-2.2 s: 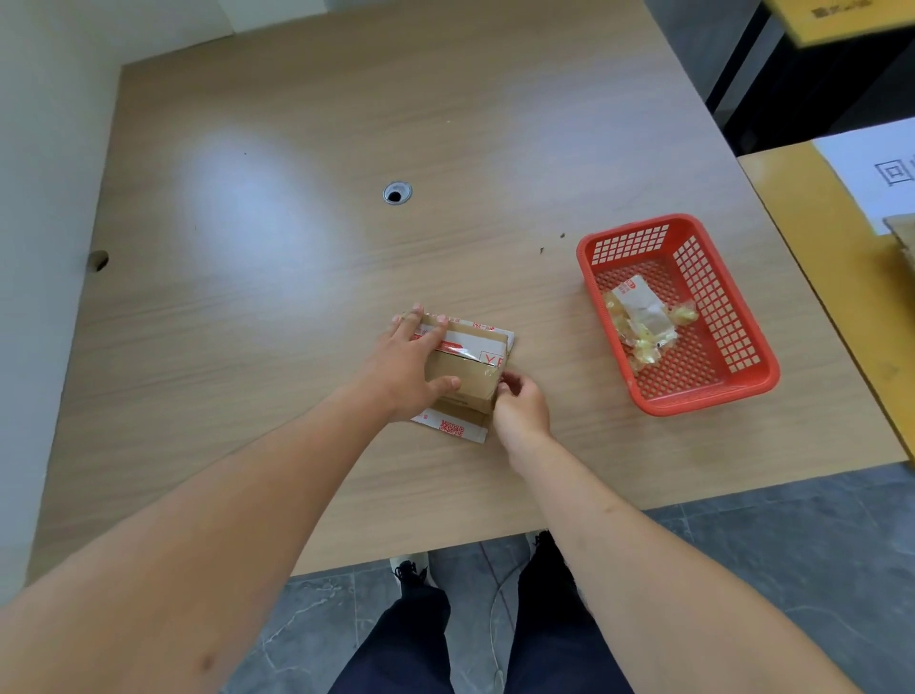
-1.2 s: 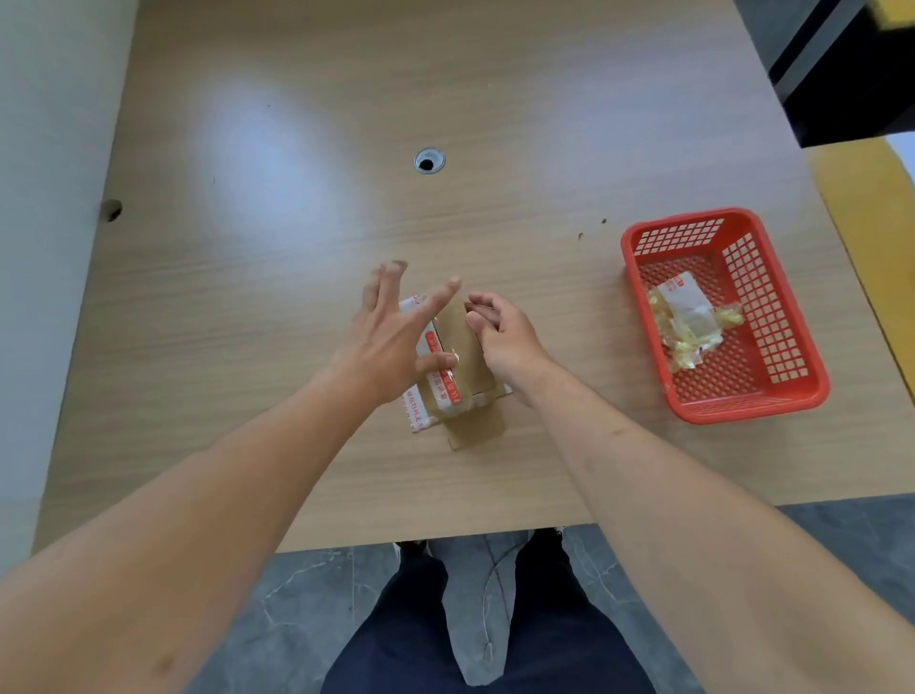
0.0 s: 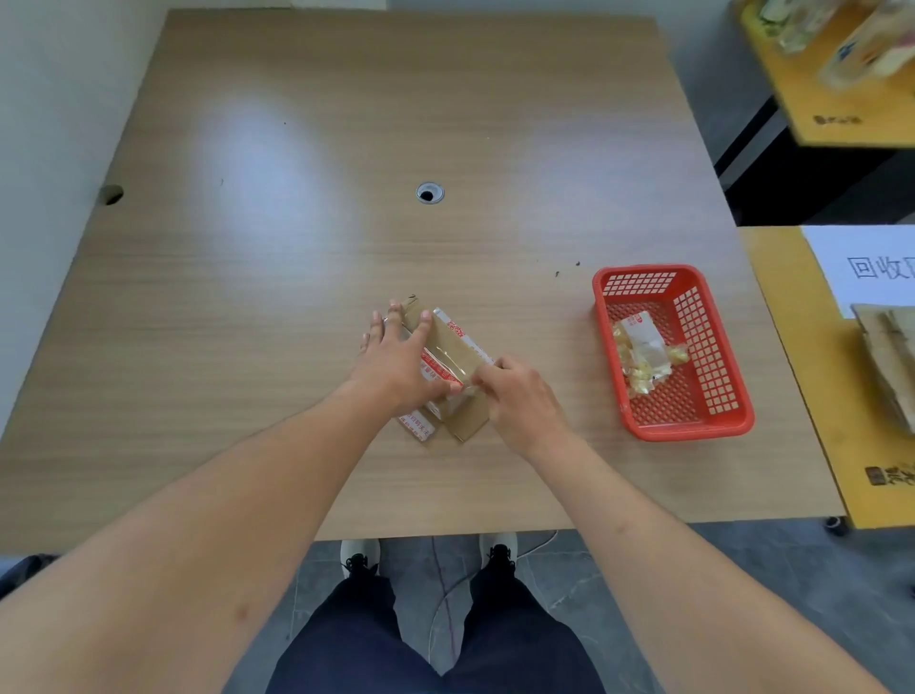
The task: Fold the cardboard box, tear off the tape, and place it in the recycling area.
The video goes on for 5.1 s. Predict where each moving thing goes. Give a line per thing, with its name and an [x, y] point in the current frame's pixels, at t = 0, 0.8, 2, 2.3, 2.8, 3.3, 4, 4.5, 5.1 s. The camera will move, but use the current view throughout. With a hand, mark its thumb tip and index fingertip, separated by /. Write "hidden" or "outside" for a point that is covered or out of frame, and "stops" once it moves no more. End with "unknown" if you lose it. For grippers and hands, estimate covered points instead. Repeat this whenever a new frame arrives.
small brown cardboard box: [443, 372] [439, 374] [435, 356] [445, 359] [447, 351] [458, 350] [455, 349] [458, 346] [450, 349]
left hand: [461, 385]/[424, 306] [452, 393]/[426, 309] [425, 370]/[414, 327] [424, 366]/[434, 325] [432, 345]/[438, 324] [439, 364]/[437, 322] [441, 358]/[436, 315] [433, 359]/[437, 316] [423, 352]/[435, 319]
right hand: [492, 387]/[479, 387] [474, 382]/[464, 387] [439, 354]/[446, 362] [452, 339]/[455, 341] [459, 322]/[459, 323] [447, 329]/[435, 319] [460, 320]/[470, 321] [448, 350]/[454, 359] [439, 334]/[442, 333]

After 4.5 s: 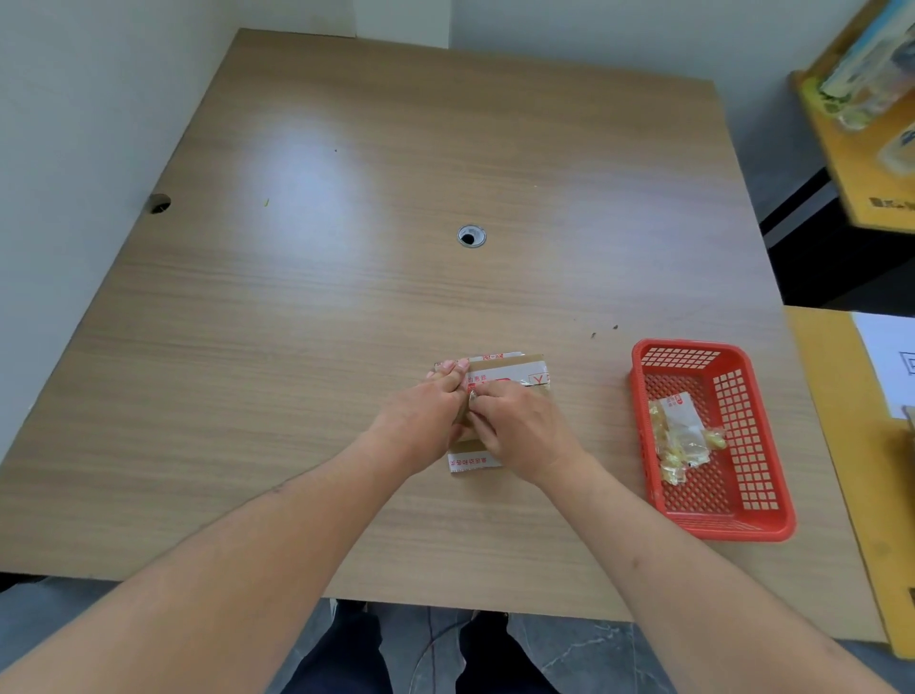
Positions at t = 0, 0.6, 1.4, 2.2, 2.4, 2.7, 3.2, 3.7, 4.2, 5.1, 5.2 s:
strip of clear packing tape: hidden hidden hidden [520, 387] [526, 388] [508, 390] [541, 388] [529, 385] [555, 384] [548, 395] [551, 392]
left hand: [461, 420]/[469, 373] [452, 411]/[467, 376] [453, 411]/[466, 370] [455, 410]/[465, 372] [455, 408]/[467, 369] [455, 408]/[468, 368] [454, 409]/[467, 363] [445, 409]/[465, 355] [443, 407]/[469, 358] [508, 412]/[541, 371] [513, 412]/[531, 369]
right hand: [479, 414]/[484, 423] [471, 396]/[474, 393] [508, 406]/[503, 401] [524, 390]/[526, 382] [536, 394]/[523, 375] [505, 396]/[502, 365] [551, 375]/[547, 381] [529, 387]/[525, 370] [557, 392]/[561, 377] [537, 395]/[546, 392] [548, 401]/[559, 401]

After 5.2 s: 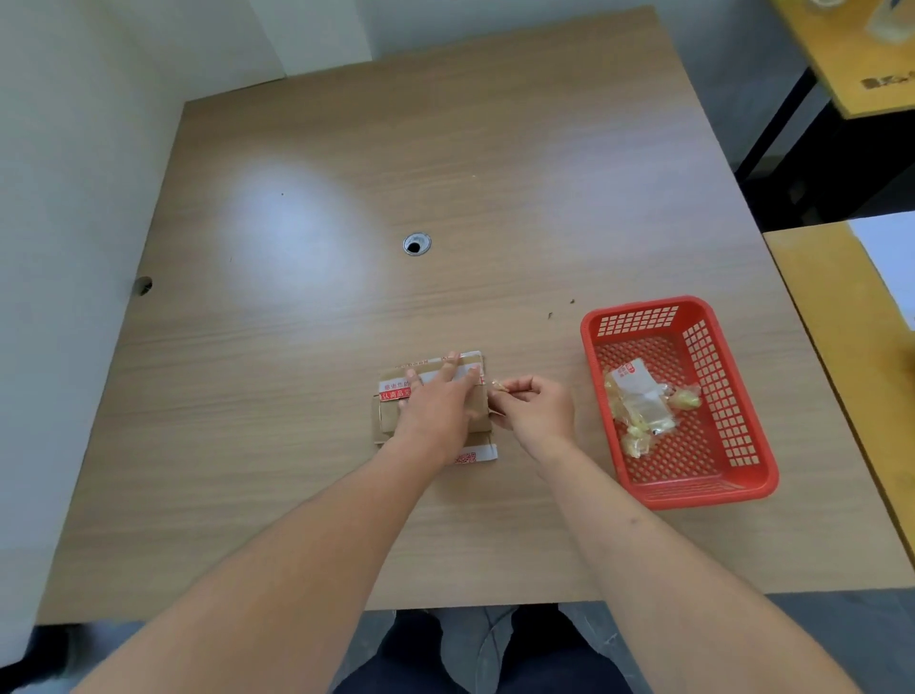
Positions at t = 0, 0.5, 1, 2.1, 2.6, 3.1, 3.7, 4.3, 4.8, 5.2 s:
small brown cardboard box: [436, 409] [442, 407] [441, 408] [476, 422] [532, 438] [523, 438] [520, 419] [513, 420] [468, 421] [454, 440]
strip of clear packing tape: [492, 389] [490, 391] [492, 391] [594, 381] [631, 391] hidden hidden hidden hidden hidden
left hand: [460, 415]/[474, 369] [469, 412]/[473, 366] [470, 414]/[474, 367] [517, 430]/[516, 377] [513, 437]/[469, 393] [491, 447]/[471, 437] [504, 466]/[502, 405] [462, 434]/[466, 435] [407, 395]/[388, 360] [450, 470]/[429, 419]
right hand: [490, 398]/[501, 396] [495, 400]/[483, 394] [491, 399]/[497, 389] [591, 385]/[589, 372] [641, 396]/[640, 390] [581, 403]/[573, 423] [531, 426]/[556, 344] [555, 355]/[565, 334] [502, 408]/[528, 346] [473, 434]/[501, 398]

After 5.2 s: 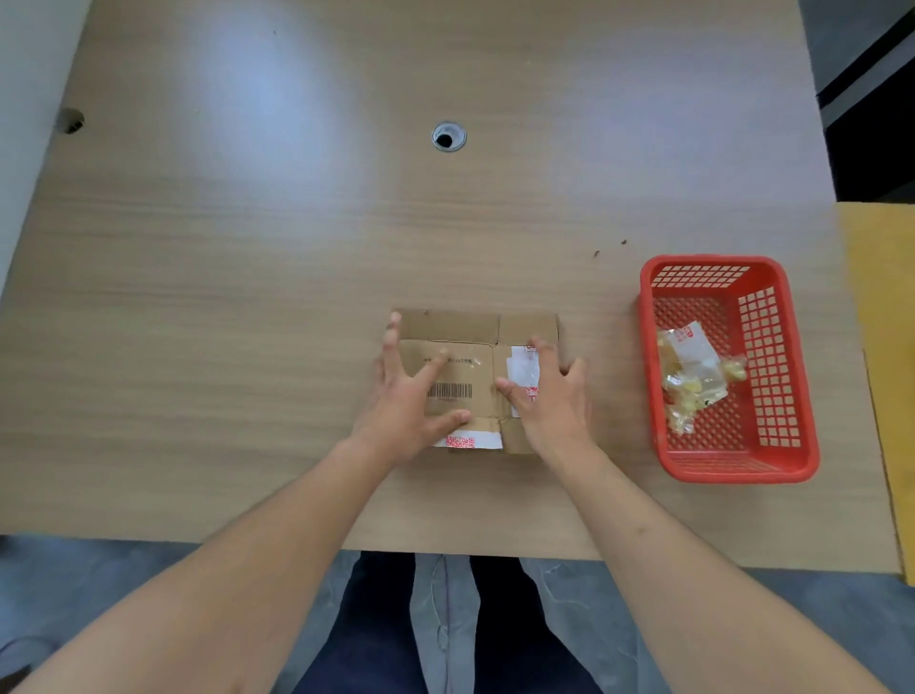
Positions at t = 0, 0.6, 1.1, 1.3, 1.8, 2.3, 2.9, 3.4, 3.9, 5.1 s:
small brown cardboard box: [475, 381] [465, 374] [466, 376] [470, 379] [465, 381] [505, 365] outside outside outside outside
left hand: [469, 413]/[448, 353] [463, 414]/[440, 341] [464, 413]/[438, 342] [451, 420]/[404, 357] [441, 431]/[405, 359] [429, 406]/[421, 299] unknown
right hand: [498, 377]/[532, 341] [468, 394]/[488, 343] [468, 400]/[486, 342] [483, 417]/[506, 342] [522, 408]/[529, 359] [581, 429]/[629, 356] unknown

